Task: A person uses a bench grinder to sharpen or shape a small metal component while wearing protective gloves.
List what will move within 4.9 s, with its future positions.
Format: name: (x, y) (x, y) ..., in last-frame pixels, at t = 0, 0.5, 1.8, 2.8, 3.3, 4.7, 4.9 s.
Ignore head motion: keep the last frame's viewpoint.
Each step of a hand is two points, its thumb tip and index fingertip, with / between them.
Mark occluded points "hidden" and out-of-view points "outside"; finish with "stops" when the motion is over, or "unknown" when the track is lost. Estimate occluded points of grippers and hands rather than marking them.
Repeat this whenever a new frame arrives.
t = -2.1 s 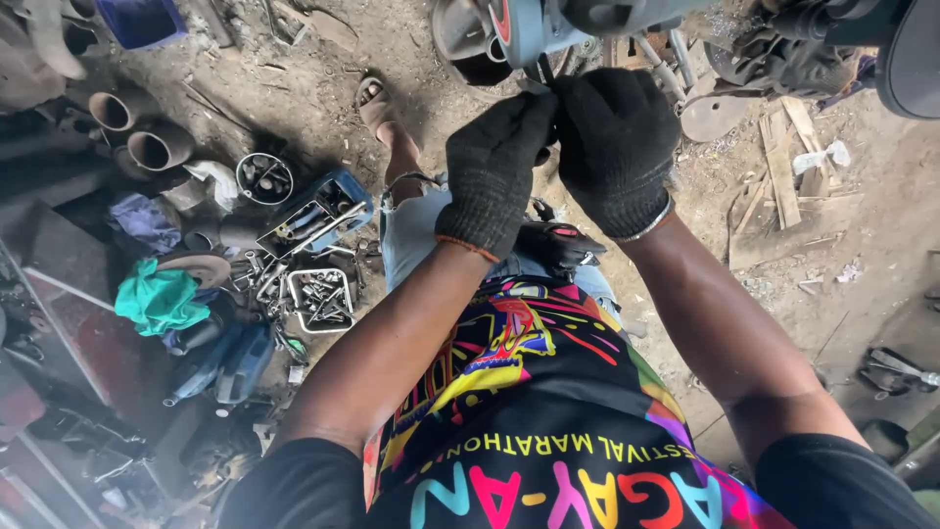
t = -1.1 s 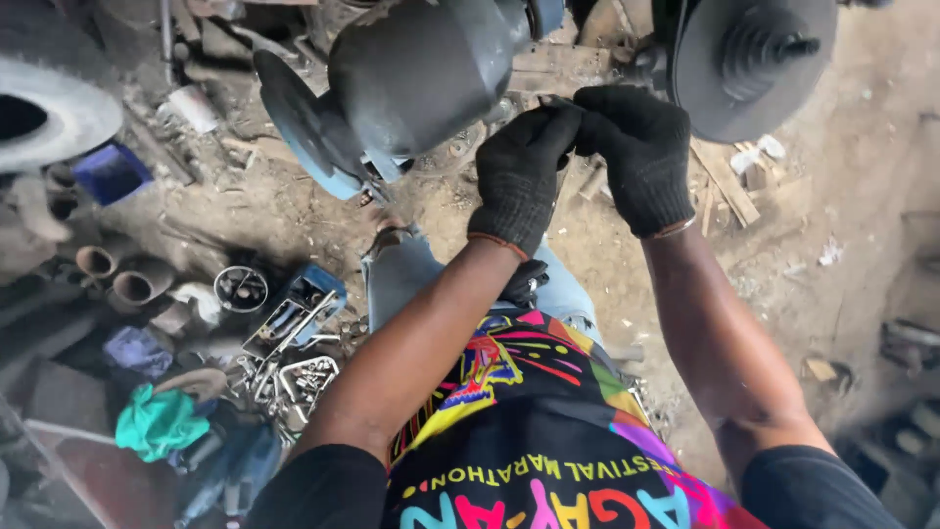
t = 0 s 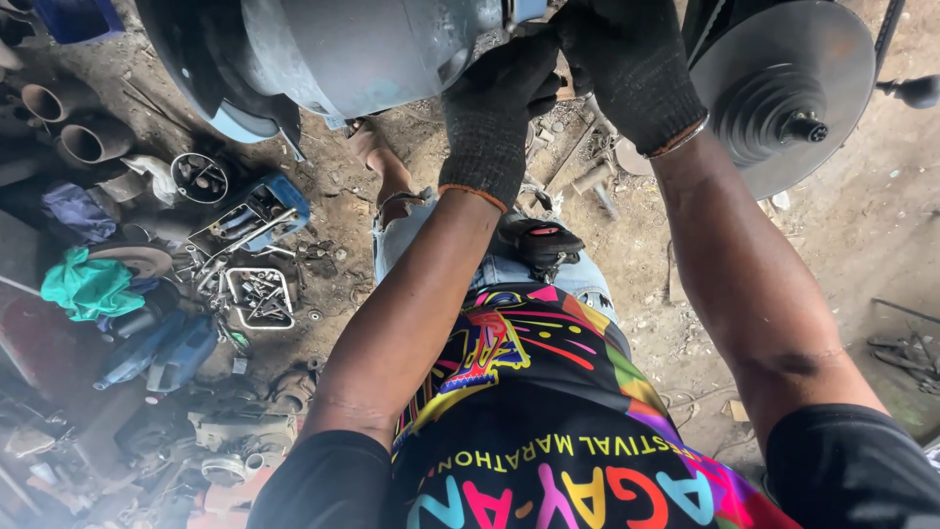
right hand: (570, 21)/(579, 52) (571, 23)/(576, 51) (562, 18)/(552, 46) (562, 27)/(549, 44) (559, 24)/(552, 57) (559, 21)/(548, 47) (558, 22)/(548, 50)

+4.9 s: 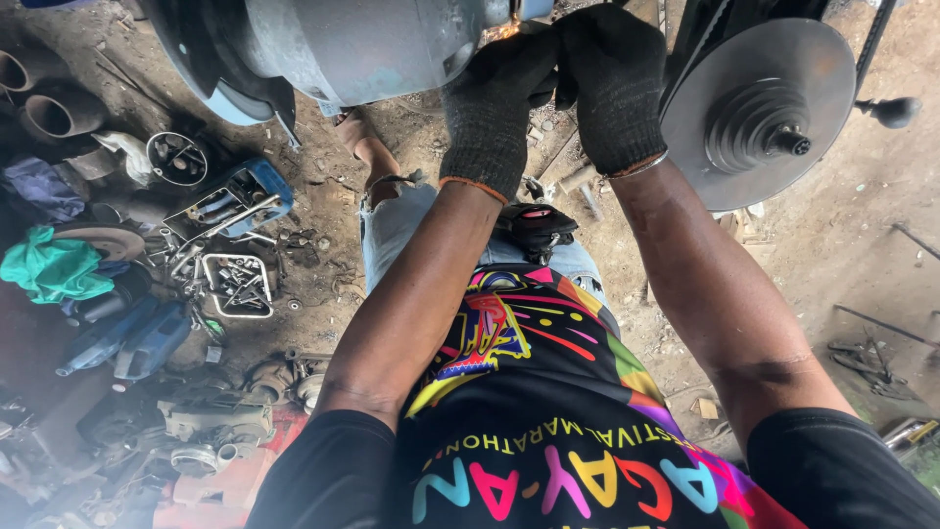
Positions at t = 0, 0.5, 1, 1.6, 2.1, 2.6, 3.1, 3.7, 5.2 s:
small metal piece: (533, 26) (532, 31) (484, 181) (330, 143) hidden hidden hidden (260, 197) (229, 143)
left hand: (547, 45)/(545, 55) (547, 50)/(532, 83) (495, 194)/(488, 165) (242, 259)/(242, 254) (294, 379)/(302, 370) (279, 359)/(288, 378) (213, 308)/(217, 305) (260, 216)/(268, 195) (259, 166)/(266, 147)
right hand: (567, 21)/(555, 48) (568, 30)/(558, 56) (499, 189)/(507, 164) (337, 144)/(342, 143) (328, 79)/(328, 74) (308, 95)/(310, 92) (339, 92)/(343, 92) (265, 231)/(274, 209) (212, 158)/(221, 142)

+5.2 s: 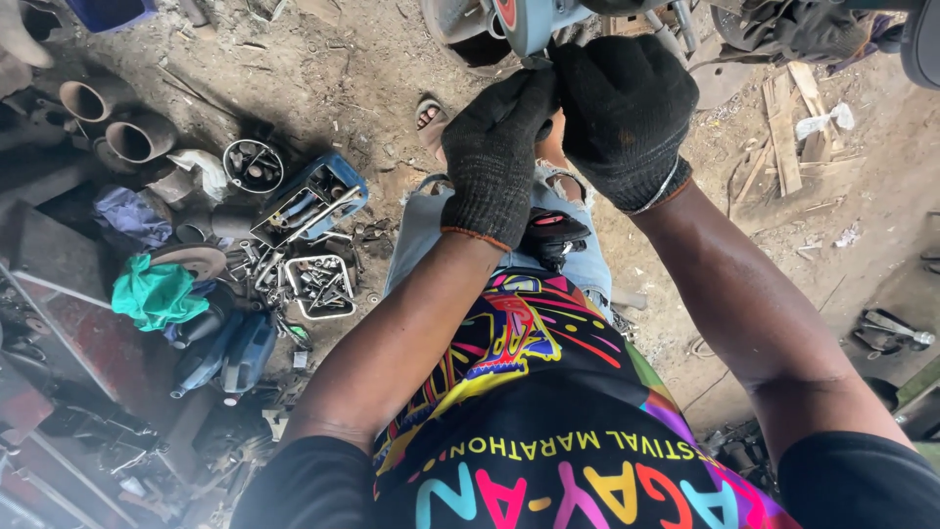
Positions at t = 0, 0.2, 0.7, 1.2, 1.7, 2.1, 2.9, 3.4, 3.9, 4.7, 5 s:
left hand: (547, 90)/(546, 69) (544, 85)/(545, 69) (549, 83)/(544, 67) (539, 82)/(539, 66) (543, 79)/(539, 64) (542, 78)/(542, 63) (544, 77)/(543, 64) (549, 80)/(551, 74) (556, 74)/(552, 62) stops
right hand: (560, 69)/(556, 53) (565, 66)/(553, 47) (565, 64)/(559, 55) (571, 64)/(564, 50) (568, 67)/(560, 50) (567, 69)/(558, 47) (569, 72)/(556, 46) (569, 69)/(564, 51) (578, 66)/(577, 53) (562, 78)/(575, 55) (559, 82)/(570, 60)

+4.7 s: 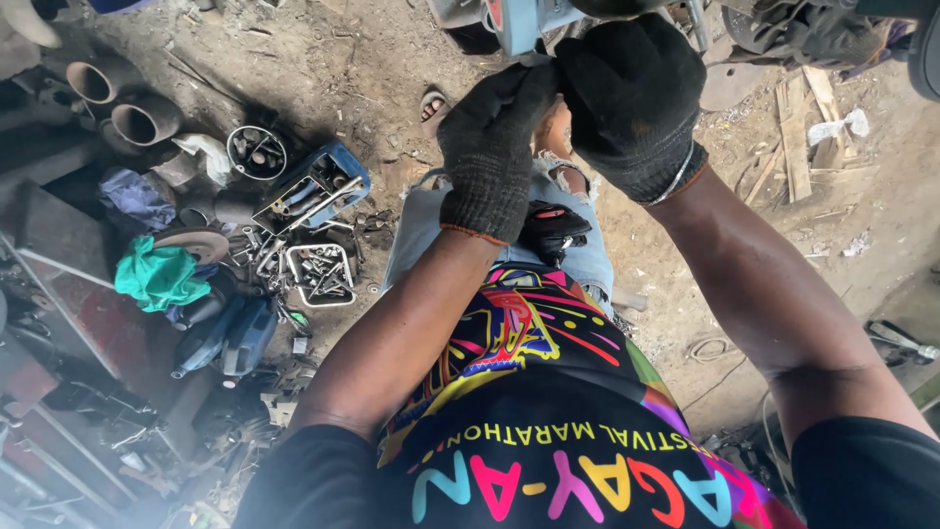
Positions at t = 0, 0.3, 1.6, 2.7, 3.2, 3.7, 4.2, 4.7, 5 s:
right hand: (546, 85)/(562, 61) (542, 88)/(557, 66) (568, 75)/(568, 56) (571, 82)/(573, 57) (571, 85)/(576, 53) (582, 92)/(584, 52) (570, 104)/(573, 58) (560, 111)/(564, 61) (560, 116)/(563, 65)

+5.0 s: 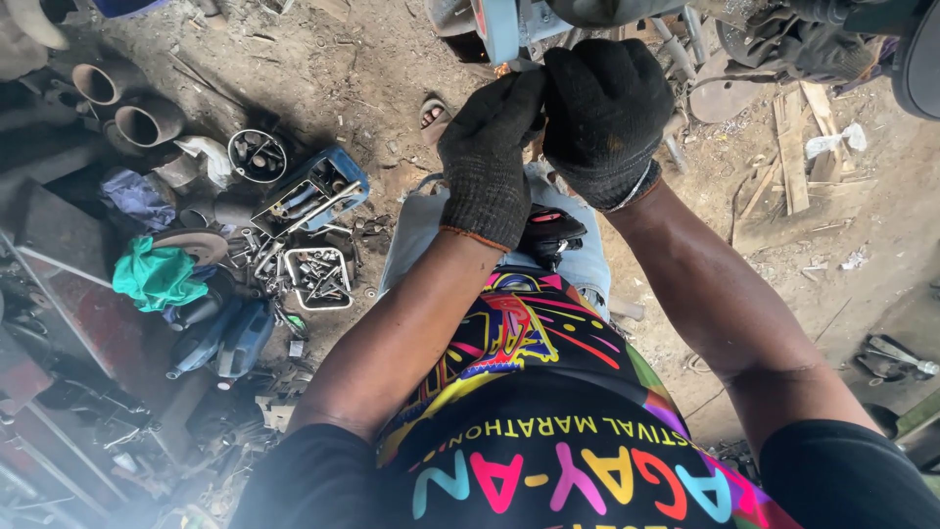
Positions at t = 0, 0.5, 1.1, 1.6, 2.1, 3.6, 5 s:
small metal piece: (524, 65) (519, 65) (515, 68) (519, 64) (531, 99) hidden hidden
left hand: (533, 82)/(531, 68) (528, 85)/(521, 71) (527, 86)/(524, 82) (527, 85)/(523, 72) (548, 116)/(547, 103) (389, 356)/(394, 362) (337, 132)/(346, 145)
right hand: (535, 125)/(540, 74) (547, 125)/(552, 69) (556, 129)/(559, 68) (554, 137)/(557, 69) (557, 168)/(559, 88) (439, 73)/(439, 64) (883, 115)/(915, 105)

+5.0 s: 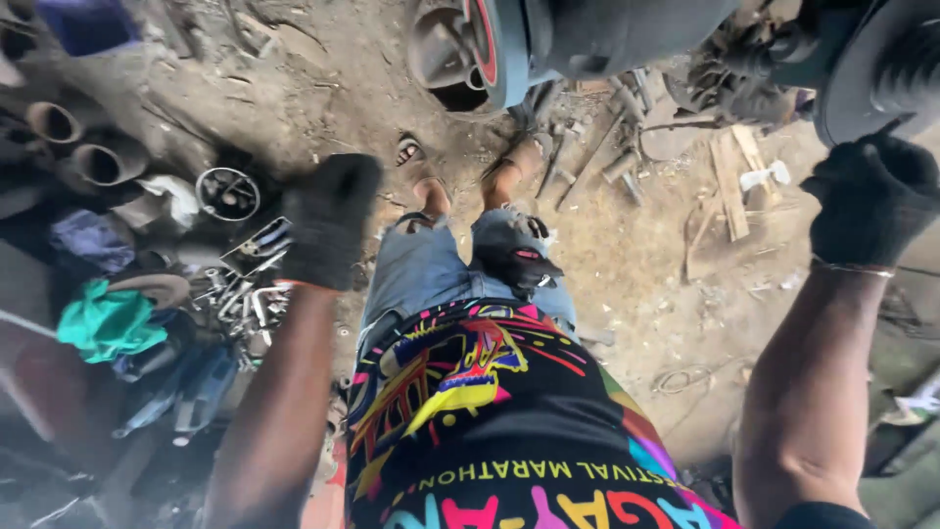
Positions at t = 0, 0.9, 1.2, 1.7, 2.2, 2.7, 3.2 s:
small metal piece: hidden (544, 141) (539, 124) (529, 112) stops
left hand: (372, 170)/(378, 183) (534, 159)/(537, 148) (545, 143)/(544, 128) (541, 142)/(537, 123) (490, 139)/(512, 117) (533, 129)/(528, 114) (537, 129)/(540, 114)
right hand: (834, 157)/(857, 149) (548, 146)/(557, 136) (563, 123)/(560, 122) (559, 102)/(557, 101) (555, 106)/(552, 103) (544, 117)/(541, 113) (536, 124)/(534, 119)

